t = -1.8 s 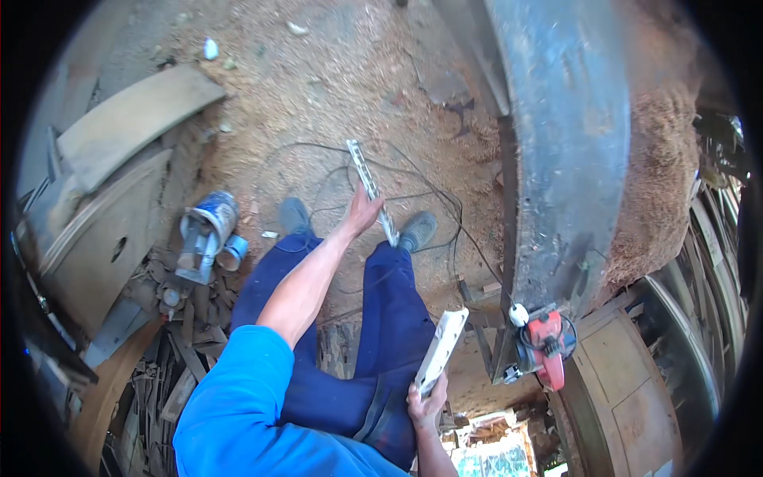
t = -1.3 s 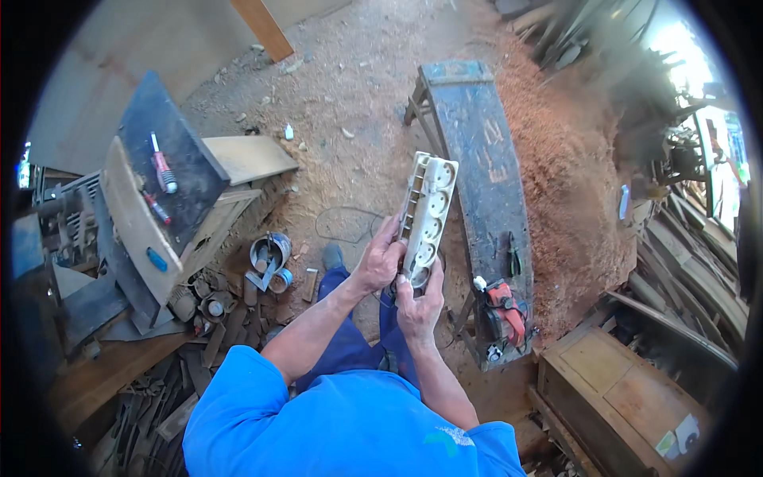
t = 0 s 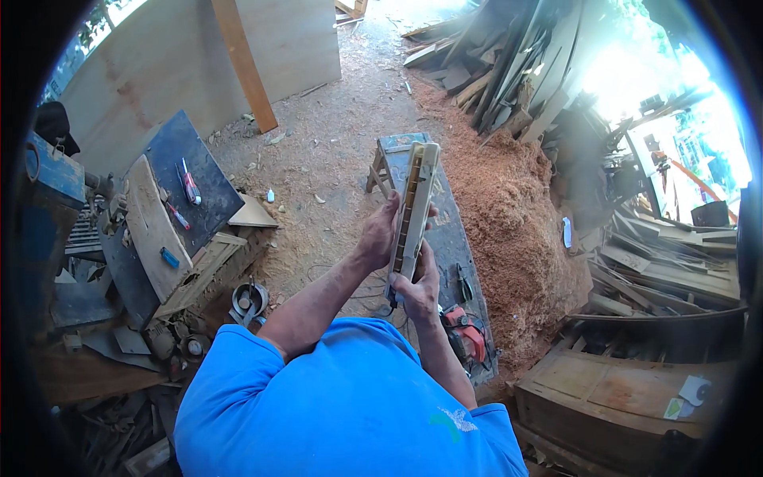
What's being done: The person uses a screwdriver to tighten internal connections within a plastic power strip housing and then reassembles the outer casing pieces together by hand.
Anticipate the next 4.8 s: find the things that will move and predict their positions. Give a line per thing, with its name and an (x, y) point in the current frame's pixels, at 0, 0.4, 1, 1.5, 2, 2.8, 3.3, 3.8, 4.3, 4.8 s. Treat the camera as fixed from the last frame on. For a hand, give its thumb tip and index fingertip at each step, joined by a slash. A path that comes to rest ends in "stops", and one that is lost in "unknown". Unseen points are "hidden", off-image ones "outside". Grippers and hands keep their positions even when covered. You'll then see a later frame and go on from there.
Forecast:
white power strip cover with round sockets: (421, 211) (415, 210) (406, 216) (408, 211) (416, 204) (374, 203) (346, 203) (338, 222) (367, 235) (352, 225)
power strip base with metal contacts and black cord: (405, 211) (397, 212) (393, 220) (396, 214) (405, 205) (387, 201) (354, 201) (348, 217) (356, 218) (365, 220)
left hand: (393, 194)/(418, 193) (384, 199)/(420, 202) (380, 204)/(407, 208) (379, 203)/(410, 207) (392, 200)/(422, 200) (373, 180)/(396, 176) (325, 185)/(351, 177) (340, 203)/(341, 187) (371, 219)/(370, 210) (369, 241)/(374, 228)
right hand: (394, 273)/(414, 233) (387, 273)/(420, 237) (386, 277)/(420, 248) (389, 275)/(406, 252) (398, 271)/(416, 245) (375, 279)/(411, 231) (371, 281)/(384, 247) (365, 268)/(365, 248) (382, 256)/(367, 252) (371, 265)/(373, 245)

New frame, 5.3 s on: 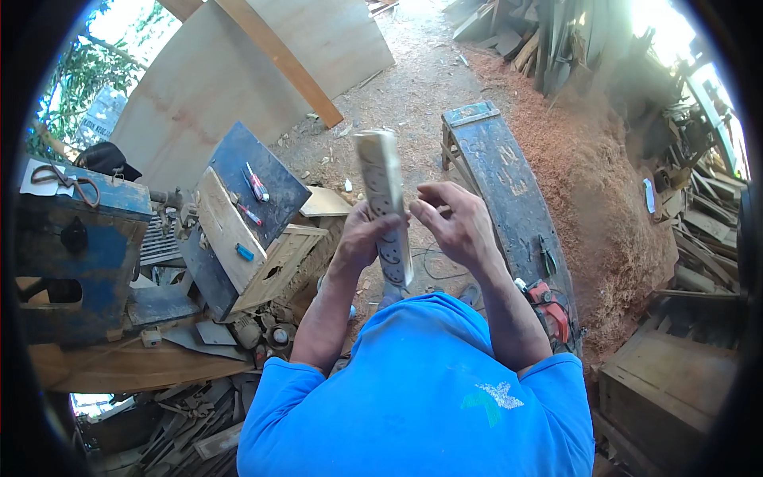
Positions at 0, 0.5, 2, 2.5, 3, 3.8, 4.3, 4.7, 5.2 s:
white power strip cover with round sockets: (386, 209) (401, 221) (404, 273) (406, 291) (403, 305) (368, 235) (373, 235) (387, 250) (392, 267)
power strip base with metal contacts and black cord: (399, 209) (407, 193) (399, 263) (397, 284) (393, 300) hidden hidden (382, 237) (380, 259)
left hand: (390, 214)/(399, 202) (408, 249)/(399, 224) (405, 311)/(402, 245) (386, 329)/(396, 286) (386, 339)/(398, 283) (358, 199)/(370, 183) (375, 194)/(379, 184) (393, 250)/(381, 219) (385, 306)/(393, 221)
right hand: (416, 209)/(424, 188) (406, 236)/(406, 211) (408, 271)/(401, 244) (413, 294)/(397, 266) (416, 300)/(393, 284) (371, 223)/(368, 202) (375, 221)/(371, 197) (392, 238)/(383, 207) (394, 261)/(385, 229)

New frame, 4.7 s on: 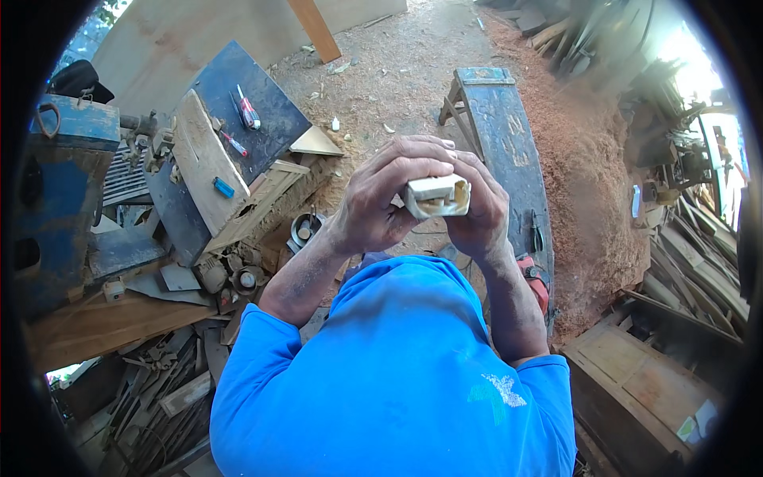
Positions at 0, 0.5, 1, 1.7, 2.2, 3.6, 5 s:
white power strip cover with round sockets: (436, 205) (445, 227) (436, 222) (451, 232) (455, 224) (431, 170) (397, 146)
power strip base with metal contacts and black cord: (433, 188) (431, 216) (419, 220) (430, 230) (434, 224) (414, 178) (406, 139)
left hand: (445, 206)/(449, 168) (440, 275)/(471, 175) (436, 278)/(442, 162) (429, 286)/(452, 181) (434, 278)/(455, 179) (409, 161)/(419, 119) (380, 119)/(398, 115)
right hand: (434, 191)/(438, 154) (433, 218)/(433, 180) (416, 242)/(446, 190) (417, 248)/(440, 196) (415, 252)/(445, 192) (430, 218)/(437, 175) (422, 227)/(446, 181)

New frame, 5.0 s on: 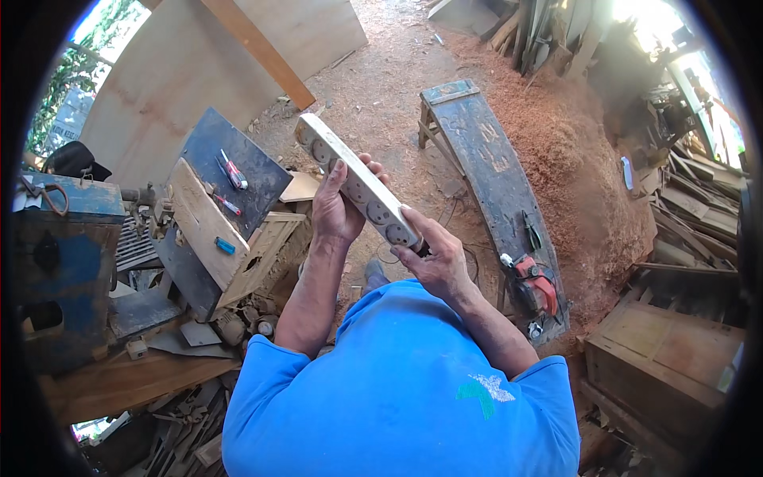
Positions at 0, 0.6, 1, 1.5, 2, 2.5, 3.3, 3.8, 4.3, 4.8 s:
white power strip cover with round sockets: (358, 185) (366, 183) (382, 196) (380, 195) (372, 175) (369, 162) (357, 164) (351, 175) (361, 166) (368, 169)
power strip base with metal contacts and black cord: (365, 176) (374, 182) (390, 194) (389, 194) (385, 170) (379, 157) (369, 161) (363, 171) (384, 161) (389, 162)
left hand: (338, 164)/(356, 156) (371, 173)/(372, 171) (389, 182)/(387, 181) (384, 185)/(392, 186) (397, 174)/(369, 160) (396, 174)/(371, 155) (370, 175)/(367, 159) (372, 162)/(357, 161) (385, 169)/(361, 149) (396, 175)/(361, 155)
right hand: (396, 251)/(407, 206) (408, 248)/(388, 225) (408, 228)/(393, 225) (405, 232)/(392, 228) (411, 220)/(393, 224) (404, 231)/(409, 216) (388, 248)/(390, 207) (390, 236)/(382, 206) (409, 232)/(390, 210) (412, 228)/(397, 213)

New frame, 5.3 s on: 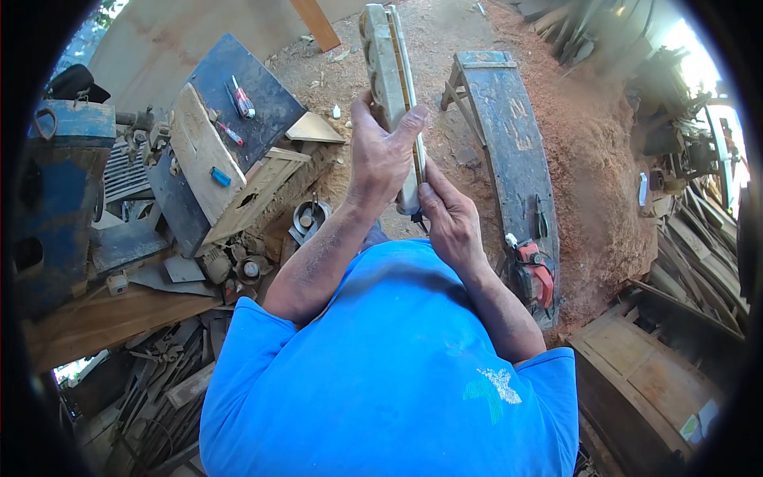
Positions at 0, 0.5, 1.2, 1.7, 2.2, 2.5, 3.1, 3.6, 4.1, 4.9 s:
white power strip cover with round sockets: (389, 110) (381, 106) (463, 141) (499, 190) (481, 181) (447, 180) (447, 183) (458, 198) (512, 279) (523, 362)
power strip base with metal contacts and black cord: (409, 107) (394, 100) (461, 124) (498, 179) (477, 165) (474, 124) hidden hidden hidden (559, 366)
left hand: (420, 111)/(387, 95) (412, 106)/(386, 95) (435, 169)/(420, 128) (470, 206)/(472, 175) (461, 199)/(461, 170) (445, 172)/(449, 162) (448, 164)/(452, 166) (467, 177)/(471, 188) (464, 254)/(463, 259) (552, 382)/(551, 368)
right hand: (425, 188)/(423, 151) (410, 193)/(408, 154) (451, 158)/(454, 142) (478, 212)/(478, 193) (459, 211)/(460, 187) (452, 186)/(459, 166) (462, 175)/(463, 165) (487, 189)/(487, 181) (544, 296)/(550, 289) (518, 366)/(530, 361)

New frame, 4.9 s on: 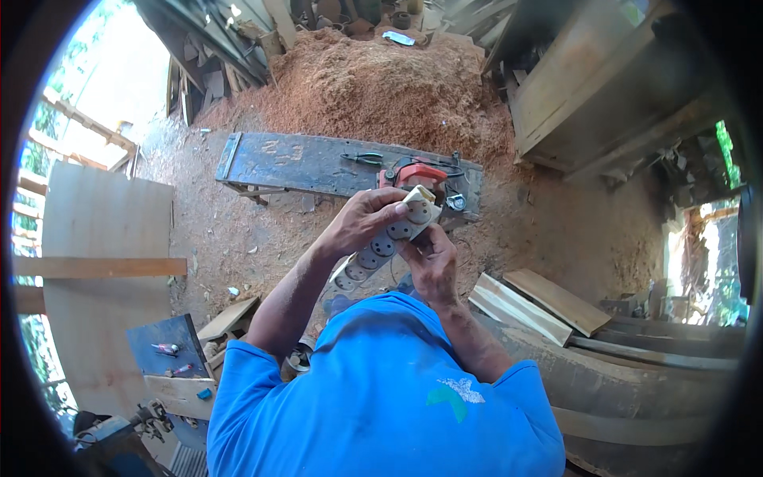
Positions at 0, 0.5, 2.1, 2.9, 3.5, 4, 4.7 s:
white power strip cover with round sockets: (387, 238) (435, 251) (443, 226) (455, 225) (449, 234) (434, 239) (406, 235)
power strip base with metal contacts and black cord: (415, 194) (439, 242) (439, 218) (456, 216) hidden hidden hidden
left hand: (407, 211)/(418, 204) (423, 262)/(447, 232) (427, 225)/(448, 208) (447, 240)/(460, 215) (474, 225)/(475, 229) (472, 229)/(469, 235) (446, 248)/(449, 222)
right hand: (399, 243)/(407, 226) (427, 257)/(445, 232) (431, 237)/(467, 208) (457, 222)/(476, 203) (489, 215)/(488, 225) (483, 225)/(475, 238) (462, 219)/(454, 233)

